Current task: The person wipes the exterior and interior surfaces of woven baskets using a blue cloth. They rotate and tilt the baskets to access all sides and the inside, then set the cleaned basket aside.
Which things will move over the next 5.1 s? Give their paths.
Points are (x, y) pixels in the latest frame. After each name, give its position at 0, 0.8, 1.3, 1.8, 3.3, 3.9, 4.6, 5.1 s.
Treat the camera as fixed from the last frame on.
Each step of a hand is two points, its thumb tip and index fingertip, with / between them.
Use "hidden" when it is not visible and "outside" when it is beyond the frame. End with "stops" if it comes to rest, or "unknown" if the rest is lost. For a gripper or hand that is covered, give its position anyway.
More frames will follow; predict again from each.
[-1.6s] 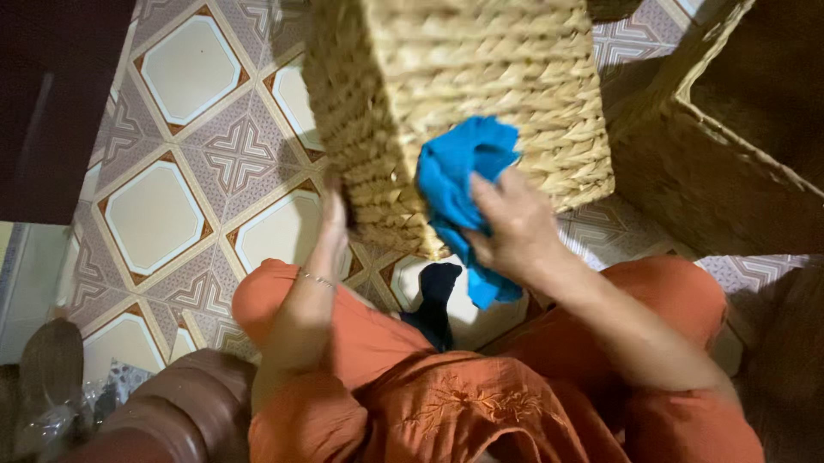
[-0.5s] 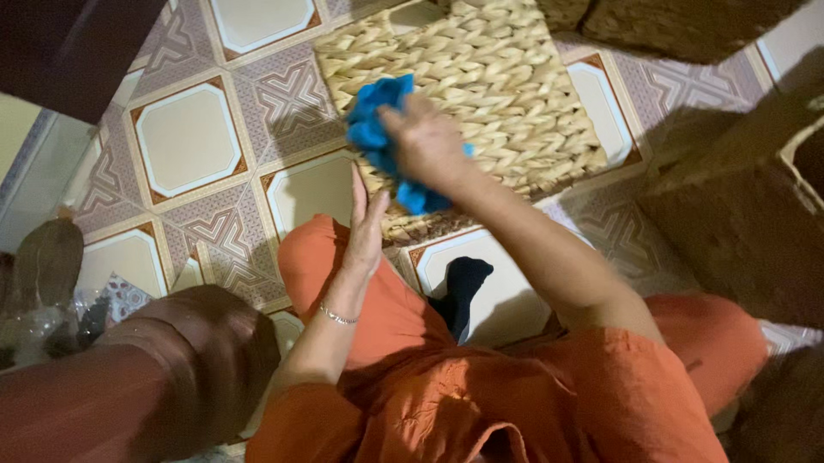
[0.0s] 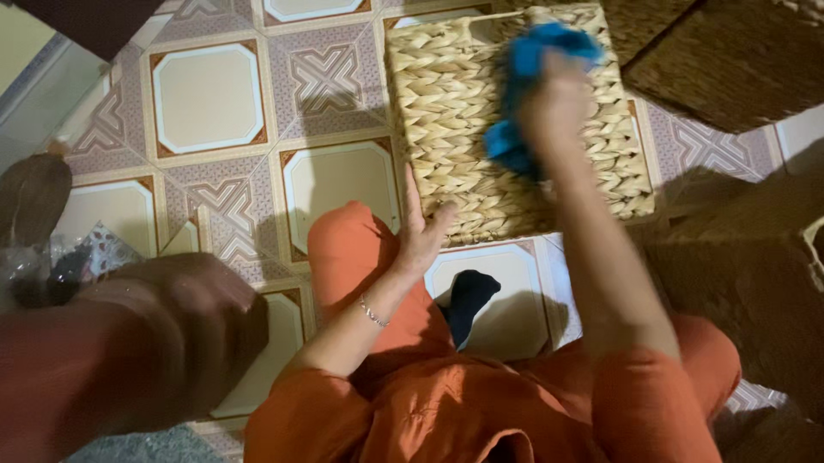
woven basket: (512, 129) (520, 131) (513, 146) (513, 151) (543, 213) (623, 222) (568, 173) (557, 173)
blue cloth: (534, 84) (602, 116) (575, 179) (629, 209) (640, 337) (756, 309) (711, 308) (719, 205)
left hand: (450, 207)/(410, 169) (437, 196)/(415, 158) (419, 201)/(409, 167) (453, 194)/(413, 152) (481, 175)/(453, 126) (548, 186)/(540, 110) (471, 139)/(420, 113) (444, 161)/(436, 126)
right hand: (542, 76)/(542, 53) (605, 115)/(608, 104) (581, 199)/(588, 165) (620, 220)/(656, 191) (636, 324)/(653, 295) (797, 274)/(796, 249) (698, 300)/(719, 285) (705, 206)/(744, 183)

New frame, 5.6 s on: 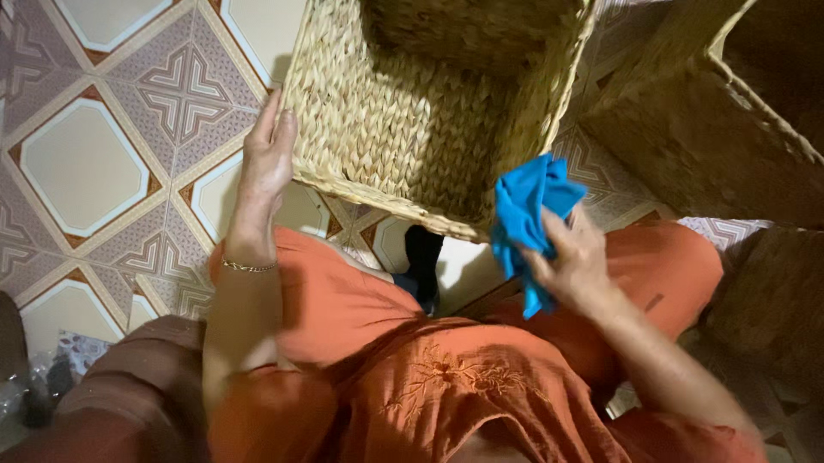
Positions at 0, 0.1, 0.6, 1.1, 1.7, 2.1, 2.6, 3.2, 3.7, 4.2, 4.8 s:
woven basket: (431, 103) (433, 103) (422, 116) (458, 120) (462, 106) (457, 104) (443, 75) (465, 78) (437, 83) (436, 82) (450, 85)
blue cloth: (530, 219) (545, 179) (567, 108) (497, 210) (341, 158) (408, 183) (323, 61) (329, 110) outside (601, 14) (564, 139)
left hand: (290, 117)/(276, 92) (292, 121)/(277, 94) (278, 109)/(275, 94) (259, 101)/(281, 77) (282, 115)/(297, 81) (253, 120)/(309, 85) (263, 128)/(300, 102) (333, 139)/(337, 131) (320, 137)/(306, 99) (313, 132)/(305, 97) (313, 128)/(304, 97)
right hand: (517, 234)/(526, 201) (536, 196)/(544, 161) (558, 123)/(565, 93) (508, 252)/(488, 223) (368, 187)/(327, 162) (414, 208)/(394, 179) (306, 56)/(297, 37) (319, 120)/(302, 109) outside outside (558, 144)/(579, 120)

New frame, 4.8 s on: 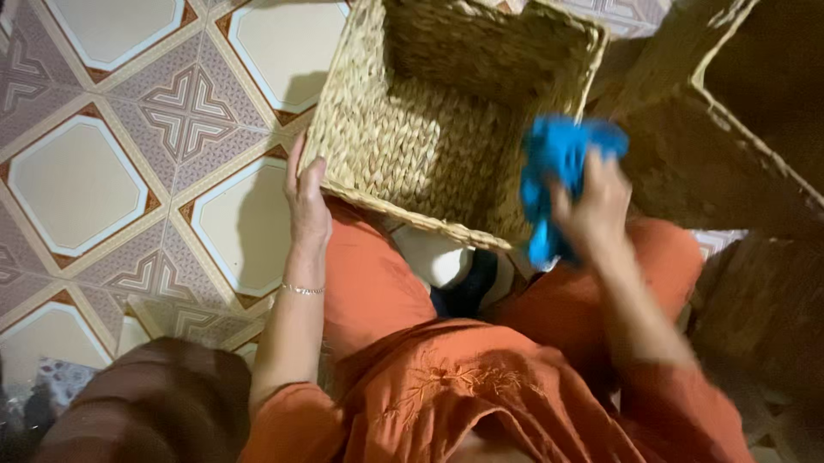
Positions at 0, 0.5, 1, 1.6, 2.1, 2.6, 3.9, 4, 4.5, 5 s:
woven basket: (451, 122) (447, 119) (451, 120) (463, 101) (504, 121) (434, 84) (402, 91) (404, 94) (460, 104) (436, 98)
blue cloth: (560, 174) (570, 164) (574, 173) (541, 213) (536, 73) (420, 223) (528, 75) (508, 126) (441, 187) (469, 34)
left hand: (319, 164)/(308, 133) (316, 154)/(305, 127) (478, 214)/(474, 195) (554, 210)/(531, 198) (445, 171)/(433, 179) (306, 115)/(308, 108) (268, 90)/(274, 113) (258, 87)/(264, 109) (352, 108)/(357, 121) (327, 89)/(341, 113)
right hand: (555, 178)/(574, 157) (575, 168)/(585, 146) (583, 169)/(595, 154) (547, 192)/(555, 178) (531, 77)/(558, 49) (430, 231)/(420, 223) (510, 86)/(542, 45) (481, 157)/(512, 109) (454, 210)/(452, 179) (472, 64)/(485, 10)

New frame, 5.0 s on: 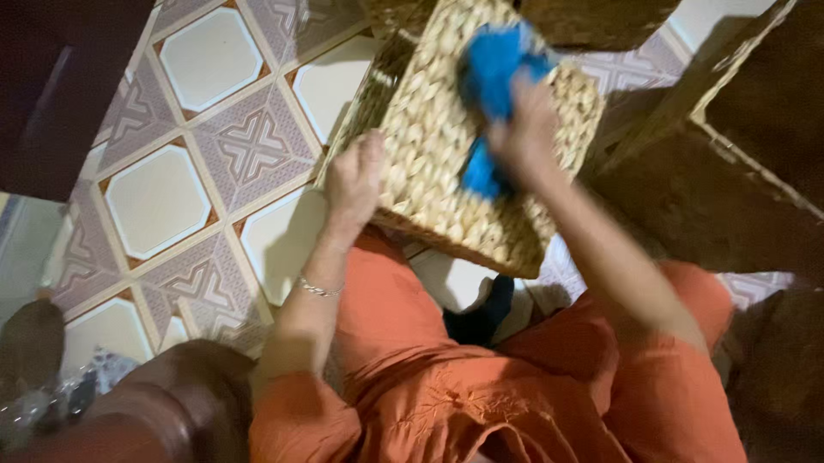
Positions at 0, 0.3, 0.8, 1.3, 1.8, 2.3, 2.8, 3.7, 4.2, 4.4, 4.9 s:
woven basket: (463, 141) (470, 122) (456, 137) (457, 142) (457, 144) (459, 144) (481, 149) (491, 154) (484, 167) (483, 165) (480, 174)
blue cloth: (496, 90) (400, 176) (458, 108) (570, 96) (510, 242) (576, 146) (561, 286) (594, 233) (560, 225) (499, 273) (567, 206)
left hand: (371, 132)/(382, 152) (339, 134)/(367, 150) (369, 137)/(378, 156) (383, 144)/(380, 148) (351, 138)/(355, 136) (360, 139)/(362, 137) (394, 154)/(393, 163) (541, 279)/(523, 252) (395, 124)/(362, 91) (386, 128)/(357, 99) (387, 132)/(366, 98)
right hand: (498, 114)/(509, 71) (421, 185)/(404, 162) (452, 132)/(459, 106) (565, 95)/(585, 76) (514, 255)/(514, 222) (572, 138)/(592, 120) (558, 256)/(554, 252) (597, 204)/(608, 191) (539, 246)/(547, 217) (503, 302)/(491, 270) (566, 227)/(567, 201)

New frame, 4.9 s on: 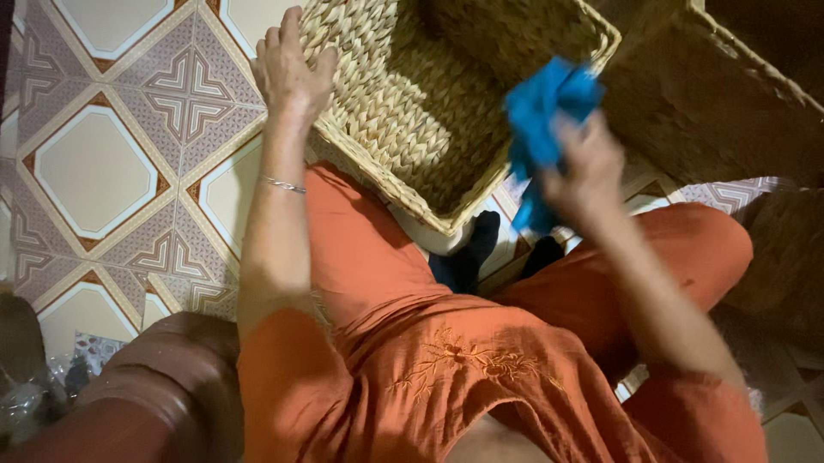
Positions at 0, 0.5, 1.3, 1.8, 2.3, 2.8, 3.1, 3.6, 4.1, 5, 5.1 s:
woven basket: (444, 96) (454, 100) (461, 100) (456, 90) (462, 88) (452, 87) (466, 95) (464, 81) (468, 78) (487, 96) (487, 91)
blue cloth: (543, 126) (653, 86) outside (613, 34) outside (603, 28) outside (327, 42) (348, 27) (487, 225) (479, 224)
left hand: (329, 51)/(295, 6) (323, 61)/(315, 47) (322, 65)/(320, 50) (321, 58)/(316, 41) (317, 55)/(318, 45) (294, 41)/(304, 48) (268, 43)/(274, 29) (249, 46)/(233, 16) (255, 42)/(245, 14) (322, 42)/(316, 57) (324, 46)/(318, 54)
right hand: (543, 150)/(544, 119) (632, 122)/(650, 95) outside (614, 42)/(617, 2) outside (607, 24)/outside outside (352, 57)/(311, 46) (363, 52)/(323, 35) (506, 244)/(474, 218) (494, 243)/(469, 216)

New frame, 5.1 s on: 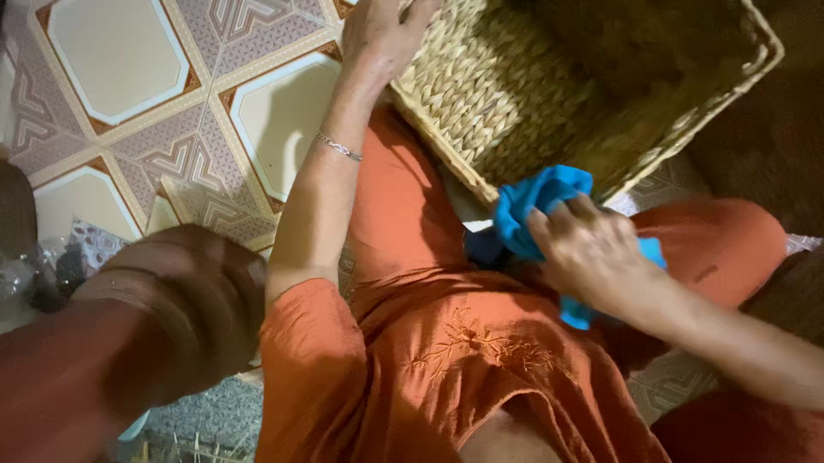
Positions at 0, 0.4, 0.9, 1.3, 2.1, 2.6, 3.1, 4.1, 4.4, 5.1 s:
woven basket: (579, 84) (564, 89) (594, 89) (630, 90) (637, 27) (619, 30) (626, 28) (609, 44) (618, 28) (605, 37)
blue cloth: (543, 216) (532, 219) (570, 239) (583, 146) (487, 161) (585, 116) (548, 108) (666, 73) outside (670, 25)
left hand: outside/(414, 2) (424, 26)/outside unknown
right hand: (553, 239)/(535, 206) (532, 241)/(532, 199) (574, 246)/(583, 207) (550, 157)/(562, 121) (486, 157)/(469, 138) (547, 107)/(548, 91) (554, 106)/(547, 95) (592, 75)/(592, 74) (608, 30)/(613, 15) (593, 38)/(591, 20)

